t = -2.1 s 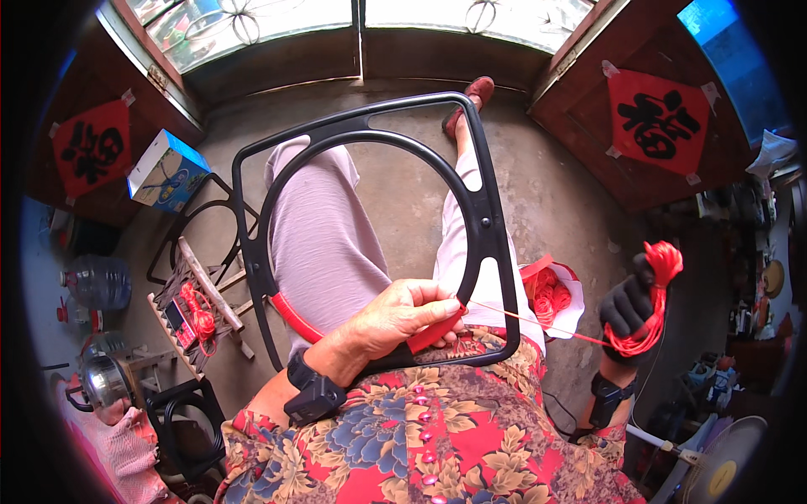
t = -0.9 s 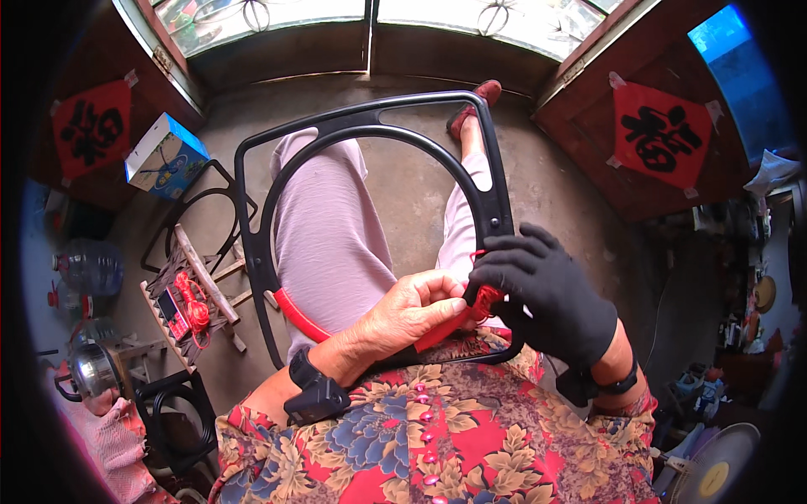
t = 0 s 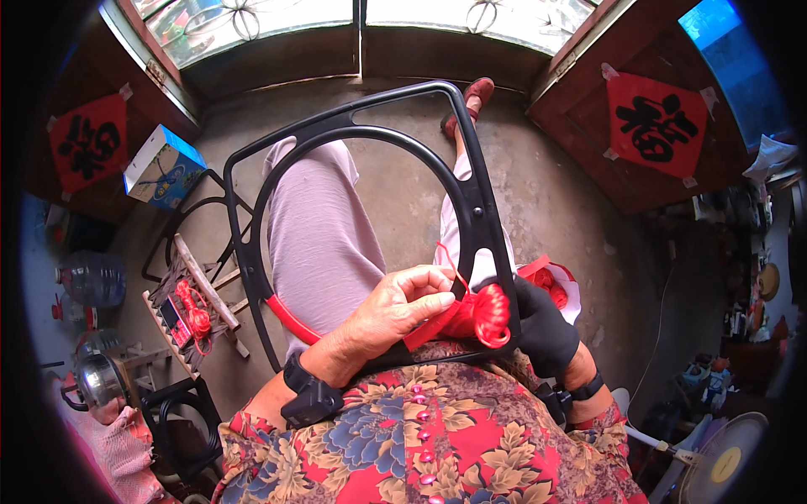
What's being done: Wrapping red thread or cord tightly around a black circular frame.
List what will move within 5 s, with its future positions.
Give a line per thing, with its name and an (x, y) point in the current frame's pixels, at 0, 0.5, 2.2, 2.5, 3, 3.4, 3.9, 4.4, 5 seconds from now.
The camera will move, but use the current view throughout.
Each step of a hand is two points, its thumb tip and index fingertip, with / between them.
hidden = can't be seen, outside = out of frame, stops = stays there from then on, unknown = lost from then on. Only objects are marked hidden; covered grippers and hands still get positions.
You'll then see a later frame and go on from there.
bundle of red cord: (482, 315) (511, 294) (459, 304) (500, 316) (610, 319) (600, 326) (623, 228) (430, 197) (441, 273)
right hand: (485, 329)/(479, 283) (511, 315)/(514, 269) (499, 318)/(481, 290) (499, 328)/(495, 280) (627, 319)/(615, 291) (605, 321)/(604, 295) (643, 228)/(626, 203) (431, 258)/(426, 251) (493, 293)/(476, 259)

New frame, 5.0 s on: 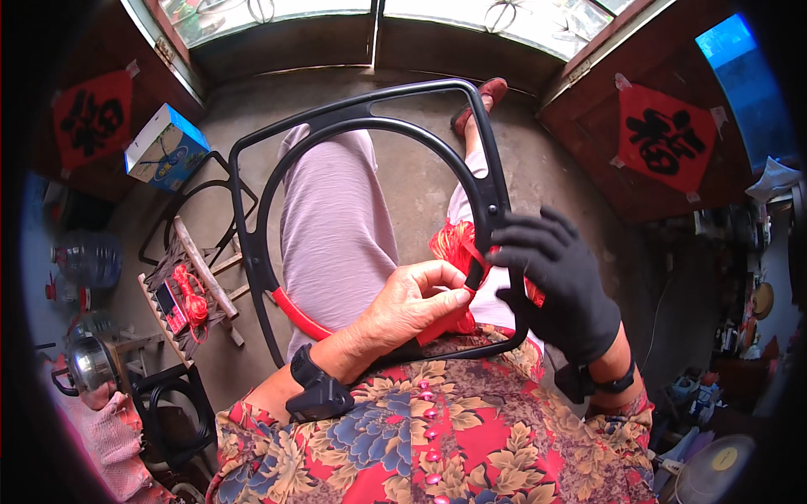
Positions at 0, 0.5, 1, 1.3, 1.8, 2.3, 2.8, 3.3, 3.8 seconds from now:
bundle of red cord: (454, 271) (553, 325) (684, 307) (680, 286) (446, 221) (458, 286) (547, 332) (606, 299) (482, 206)
left hand: (465, 295)/(466, 293) (466, 283)/(467, 289) (463, 278)/(465, 283) (464, 276)/(468, 279) (465, 291)/(466, 281) (466, 286)/(468, 287) (470, 285)/(469, 291) (470, 283)/(468, 288) (468, 291)/(463, 289)
right hand: (507, 294)/(495, 260) (570, 337)/(549, 298) (695, 305)/(690, 287) (680, 281)/(675, 257) (491, 224)/(479, 201) (501, 302)/(484, 274) (573, 343)/(553, 298) (627, 296)/(618, 273) (520, 219)/(514, 183)

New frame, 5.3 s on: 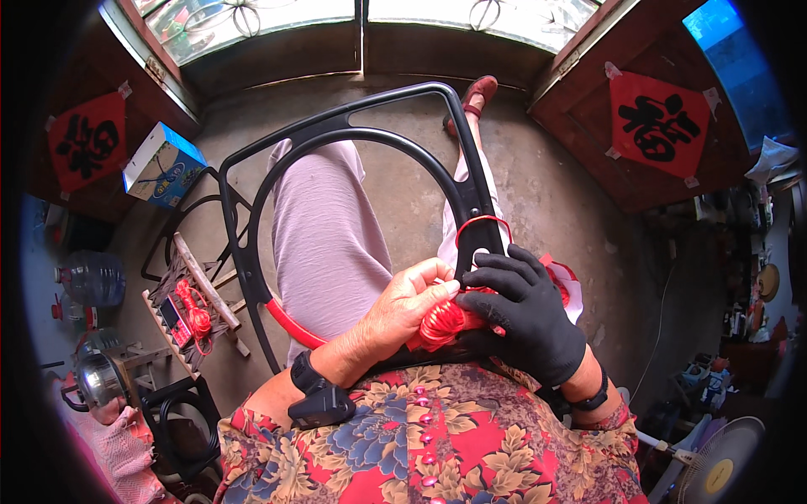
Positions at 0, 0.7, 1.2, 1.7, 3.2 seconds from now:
bundle of red cord: (451, 318) (581, 300) (586, 305) (566, 294) (550, 289)
right hand: (474, 334)/(468, 300) (600, 290)/(556, 280) (589, 305)/(593, 284) (576, 277)/(565, 264) (553, 293)/(552, 263)

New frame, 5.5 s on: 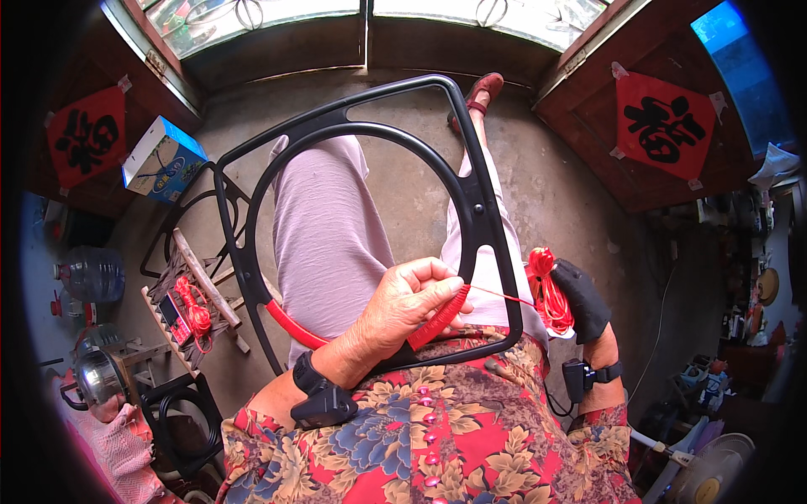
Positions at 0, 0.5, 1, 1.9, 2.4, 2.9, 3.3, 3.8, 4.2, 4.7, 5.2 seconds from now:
right hand: (556, 296)/(550, 272) (555, 297)/(551, 273) (550, 298)/(549, 273) (550, 291)/(546, 277) (551, 283)/(544, 280) (552, 279)/(545, 280) (551, 277)/(542, 280) (547, 287)/(540, 275) (543, 290)/(538, 276) stops

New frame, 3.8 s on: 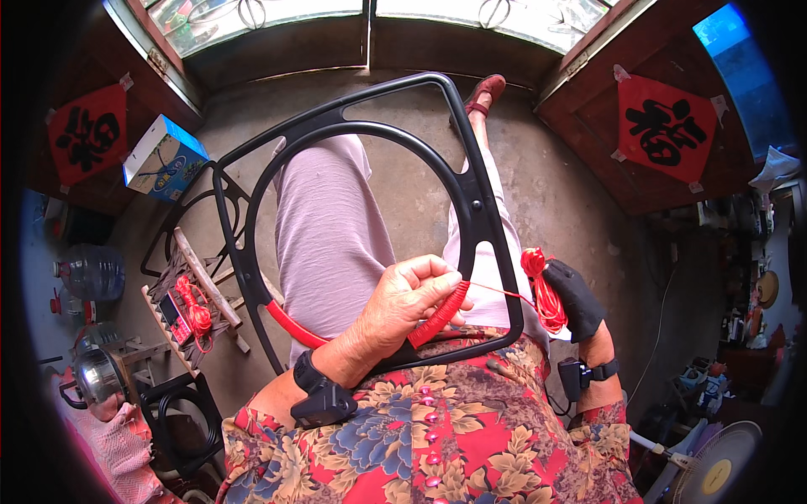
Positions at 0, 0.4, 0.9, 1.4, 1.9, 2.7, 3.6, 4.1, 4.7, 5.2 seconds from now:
bundle of red cord: (543, 291) (542, 291) (540, 291) (537, 292) (537, 293) (536, 291) (535, 296) (534, 291) (561, 209) (430, 184)
right hand: (548, 289)/(542, 277) (545, 292)/(539, 278) (542, 297)/(537, 276) (543, 297)/(536, 275) (542, 298)/(536, 276) (543, 297)/(536, 274) (542, 300)/(534, 278) (541, 297)/(535, 275) (566, 216)/(562, 187) (431, 252)/(423, 240)

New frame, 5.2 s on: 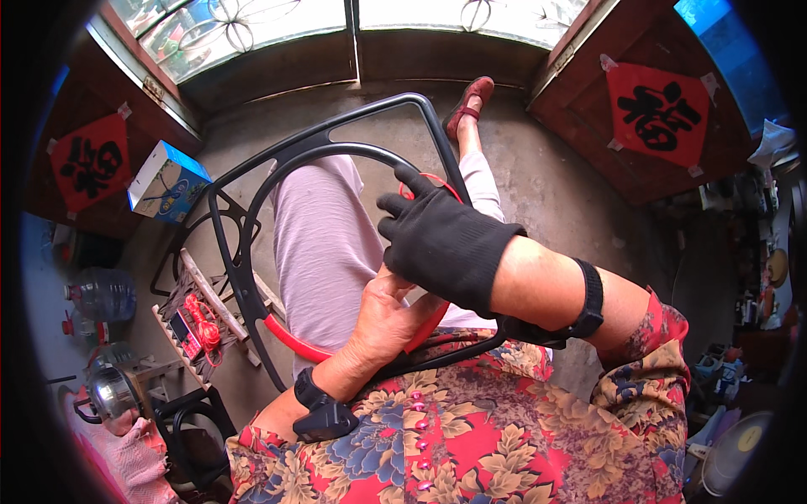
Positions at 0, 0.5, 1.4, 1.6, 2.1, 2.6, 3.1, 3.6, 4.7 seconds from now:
bundle of red cord: (414, 192) (448, 311) (647, 267) (610, 194) (536, 259) (438, 328) (617, 282) (627, 317) (456, 305)
left hand: (442, 291)/(441, 278) (442, 286)/(446, 284) (445, 285)/(450, 287) (444, 285)/(448, 287) (442, 288)/(443, 274) (446, 277)/(450, 282) (451, 298)/(460, 311) (446, 286)/(449, 286) (450, 291)/(454, 295)
right hand: (418, 258)/(411, 247) (483, 309)/(466, 265) (672, 265)/(641, 244) (633, 199)/(622, 176) (423, 264)/(411, 249) (479, 326)/(464, 304) (645, 276)/(610, 257) (650, 303)/(623, 283) (494, 321)/(466, 291)

